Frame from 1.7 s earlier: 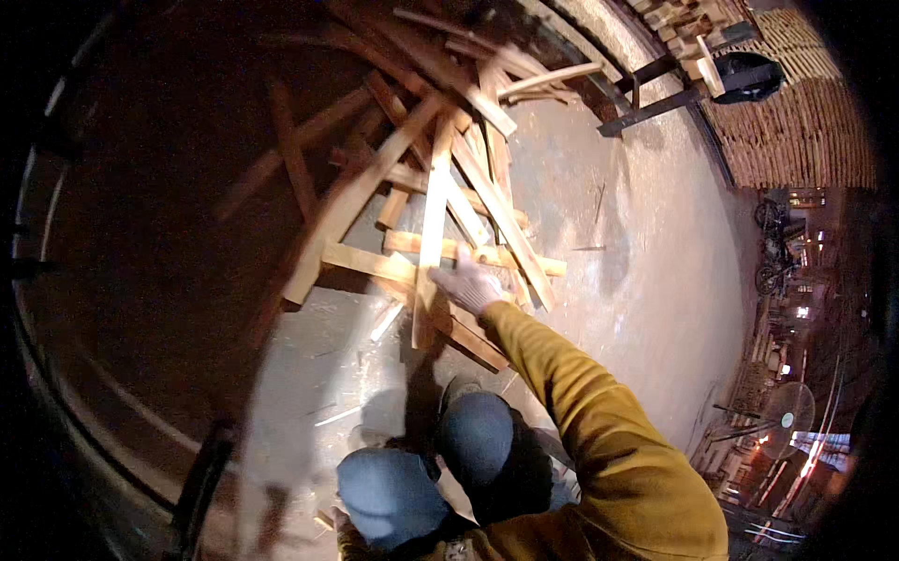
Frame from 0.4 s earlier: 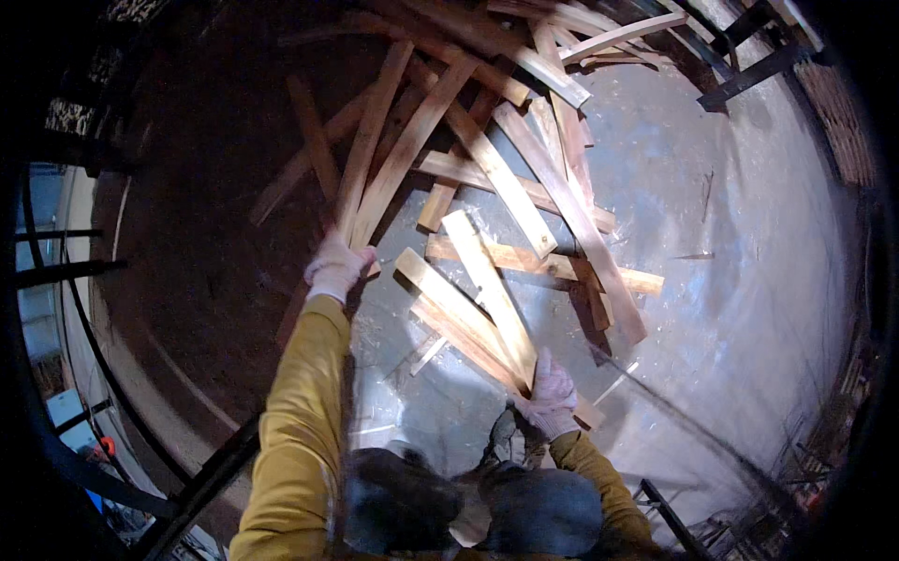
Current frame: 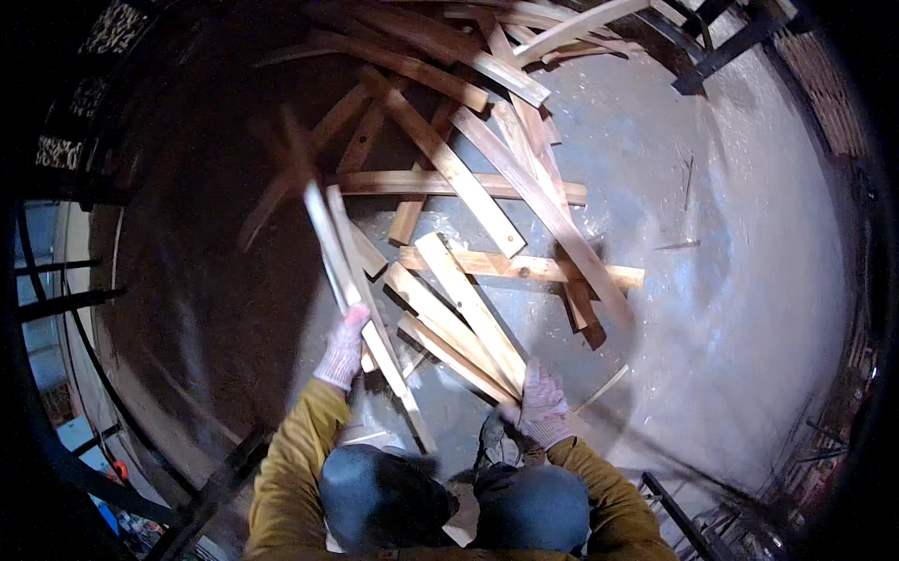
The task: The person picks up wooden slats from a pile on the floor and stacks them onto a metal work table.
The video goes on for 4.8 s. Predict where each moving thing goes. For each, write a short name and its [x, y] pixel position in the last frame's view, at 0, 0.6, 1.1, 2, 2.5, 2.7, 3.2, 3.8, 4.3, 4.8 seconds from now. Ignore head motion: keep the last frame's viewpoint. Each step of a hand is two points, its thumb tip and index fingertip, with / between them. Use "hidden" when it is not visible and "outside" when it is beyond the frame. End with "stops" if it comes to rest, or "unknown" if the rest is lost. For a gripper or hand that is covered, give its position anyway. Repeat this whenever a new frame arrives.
pair of pale wooden slats: [344, 273] [389, 315] [462, 397] hidden hidden hidden hidden hidden hidden hidden
left hand: [362, 305]/[377, 304] [428, 359]/[440, 352] outside/[649, 537] unknown
right hand: [507, 408]/[534, 362] [505, 416]/[522, 357] [603, 550]/[619, 405] unknown

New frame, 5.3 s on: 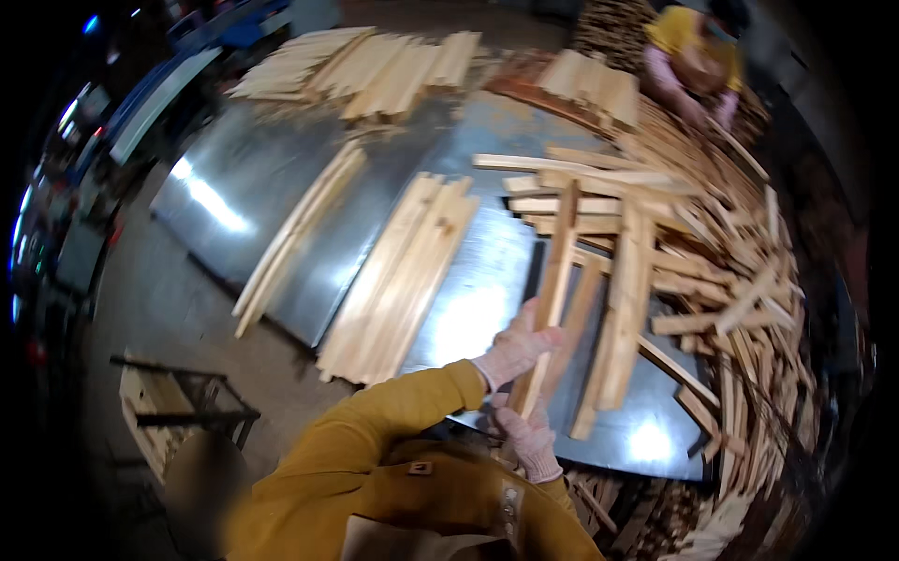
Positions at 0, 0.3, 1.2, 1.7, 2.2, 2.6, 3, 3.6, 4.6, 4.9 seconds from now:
brown wooden slat: [552, 295] [514, 292] [724, 515] [692, 550] hidden hidden hidden hidden hidden hidden
reddish wooden slat: [577, 323] [577, 323] [577, 323] [577, 323] [577, 323] [577, 323] [577, 323] [577, 323] [502, 345] [498, 366]
pair of light wooden slats: [627, 302] [627, 302] [633, 318] [629, 296] [626, 277] [616, 339] [603, 373] [475, 319] [440, 305] [440, 305]
yellowish wooden slat: [605, 323] [605, 323] [605, 323] [605, 323] [605, 323] [605, 323] [605, 323] [605, 323] [616, 323] [546, 359]
left hand: [563, 331]/[538, 298] [435, 298]/[407, 254] [594, 401]/[602, 363] [603, 401]/[603, 359] [584, 367]/[562, 343] [590, 389]/[579, 381] [527, 455]/[553, 439] [443, 402]/[421, 389] [503, 384]/[491, 376] [473, 362]/[503, 371]
right hand: [511, 405]/[504, 393] [484, 389]/[474, 383] [673, 533]/[674, 537] [686, 545]/[676, 551] [717, 505]/[726, 499] [618, 395]/[630, 376] [574, 428]/[580, 404] [469, 371]/[484, 353] [591, 373]/[613, 350] [568, 394]/[528, 385]

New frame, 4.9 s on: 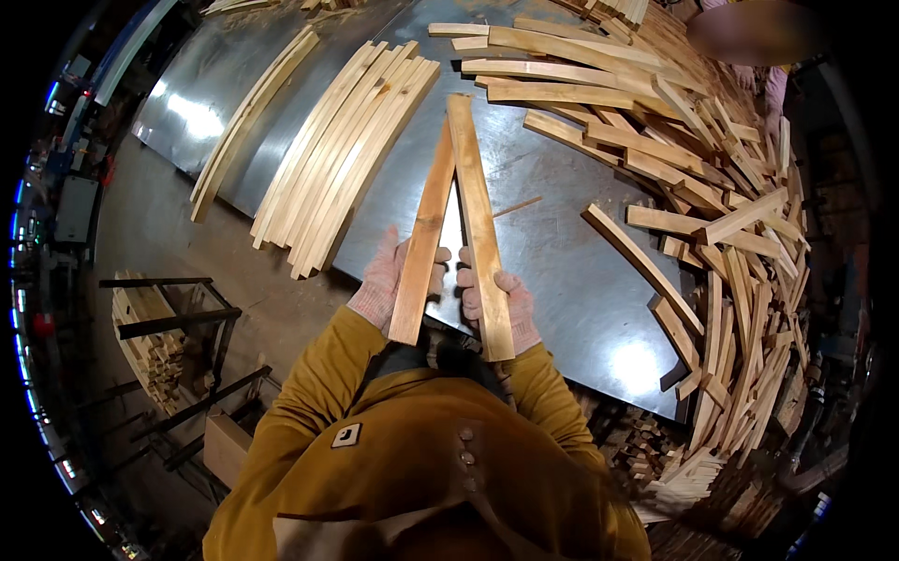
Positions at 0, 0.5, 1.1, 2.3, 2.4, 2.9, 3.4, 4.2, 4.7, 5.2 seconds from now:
reddish wooden slat: [426, 231] [425, 198] [386, 158] [386, 158] [386, 158] hidden hidden hidden hidden hidden
yellowish wooden slat: [478, 224] [440, 198] [489, 208] [259, 110] [248, 122] [248, 122] hidden hidden hidden hidden
wide batch of aligned slats: [337, 151] [337, 151] [337, 151] [337, 151] [337, 151] [347, 142] outside [354, 145] [258, 135] [207, 108]
narrow bunch of long slats: [247, 115] [247, 115] [247, 115] [247, 115] [247, 115] [247, 115] [247, 115] [247, 115] [220, 121] [185, 96]
left hand: [398, 225]/[438, 241] [427, 234]/[418, 228] [395, 228]/[376, 180] [258, 147]/[235, 125] [283, 153]/[263, 130] [345, 123]/[337, 101] outside [265, 156]/[245, 124] [221, 156]/[207, 134] [189, 139]/[174, 119]
right hand: [507, 274]/[464, 259] [422, 269]/[445, 236] [496, 281]/[473, 258] [515, 128]/[543, 128] [489, 129]/[509, 132] [420, 121]/[450, 110] outside [384, 189]/[441, 163] [296, 161]/[355, 132] [240, 139]/[278, 109]

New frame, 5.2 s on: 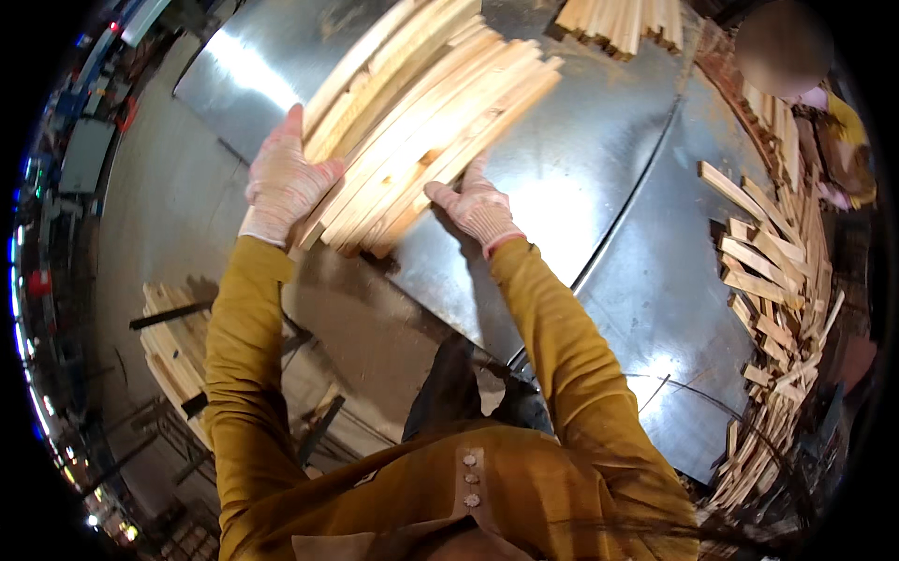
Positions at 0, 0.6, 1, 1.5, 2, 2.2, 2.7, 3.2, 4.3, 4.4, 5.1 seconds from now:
wide batch of aligned slats: [428, 147] [533, 212] stops
narrow bunch of long slats: [362, 91] [480, 153] stops
loose bundle of wooden slats: hidden [582, 431] [582, 431] [574, 407] [593, 410] [586, 413] [589, 403] [599, 446] outside outside [751, 330]
left hand: [337, 163]/[297, 110] [559, 442]/[576, 418] [562, 410]/[563, 389] [579, 344]/[574, 330] [567, 345]/[562, 337] [567, 378]/[562, 369] [579, 391]/[566, 387] [576, 438]/[559, 444] outside outside [691, 346]/[688, 350]
right hand: [433, 190]/[490, 156] [571, 451]/[594, 436] [525, 455]/[529, 460] [509, 443]/[524, 451] [528, 479]/[530, 489] [578, 445]/[578, 445] [577, 413]/[575, 410] [587, 458]/[577, 449] outside outside [721, 404]/[747, 397]

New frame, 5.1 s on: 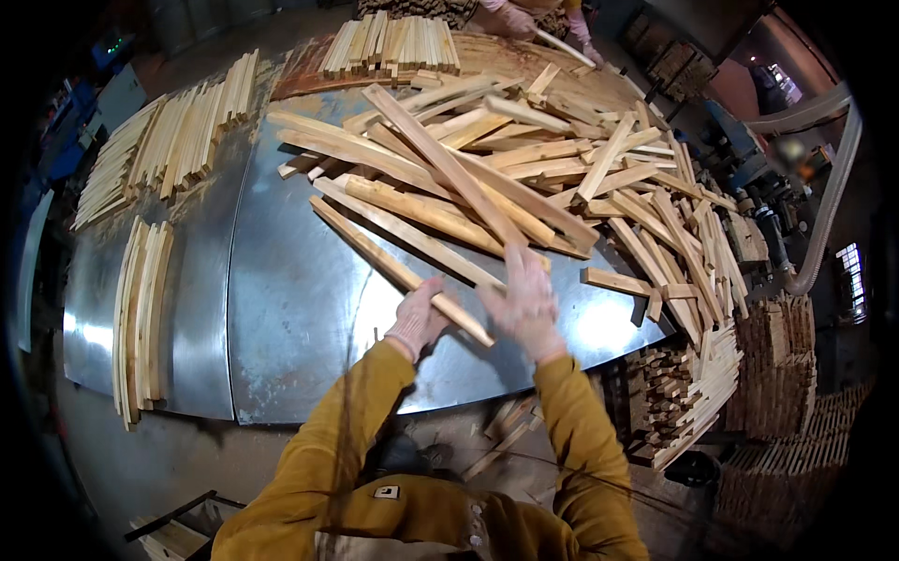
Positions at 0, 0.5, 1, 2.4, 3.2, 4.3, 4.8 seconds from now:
bundle of wooden slats: hidden [551, 403] [551, 403] [563, 377] [563, 391] stops
tan wooden slat: [400, 271] [349, 270] stops
left hand: [431, 279]/[441, 283] [415, 359]/[415, 345] [498, 417]/[484, 393] [497, 392]/[491, 380] [513, 387]/[500, 366] [532, 380]/[529, 386] [537, 391]/[539, 397]
right hand: [485, 289]/[512, 249] [487, 491]/[502, 486] [476, 475]/[482, 480] [570, 397]/[580, 393] [561, 407]/[566, 401] [547, 396]/[541, 394] [551, 402]/[545, 397]

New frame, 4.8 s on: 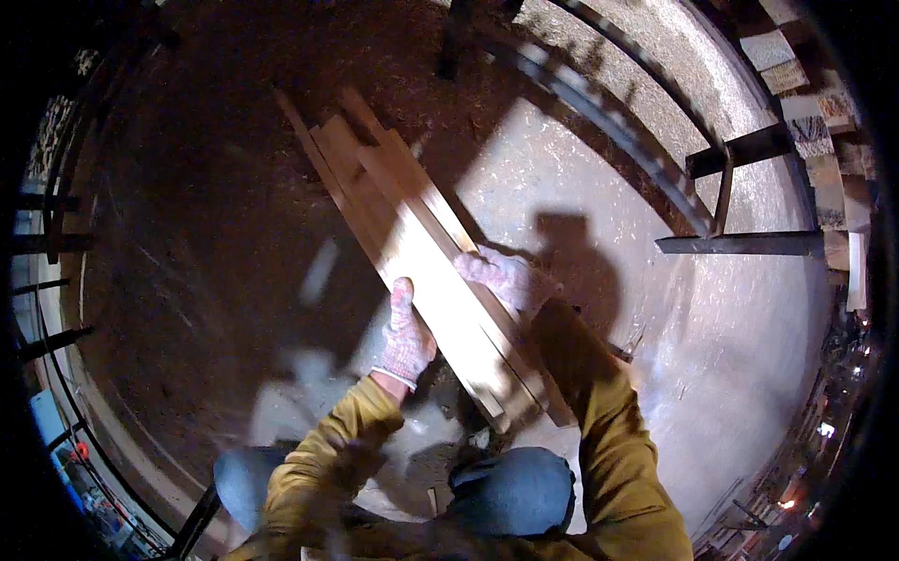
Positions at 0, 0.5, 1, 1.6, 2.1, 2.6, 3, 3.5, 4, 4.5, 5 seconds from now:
bundle of wooden slats: [428, 266] [520, 411] hidden hidden hidden hidden hidden hidden hidden hidden hidden
left hand: [398, 280]/[442, 269] [408, 465]/[488, 360] unknown
right hand: [466, 266]/[450, 262] [565, 462]/[535, 359] unknown

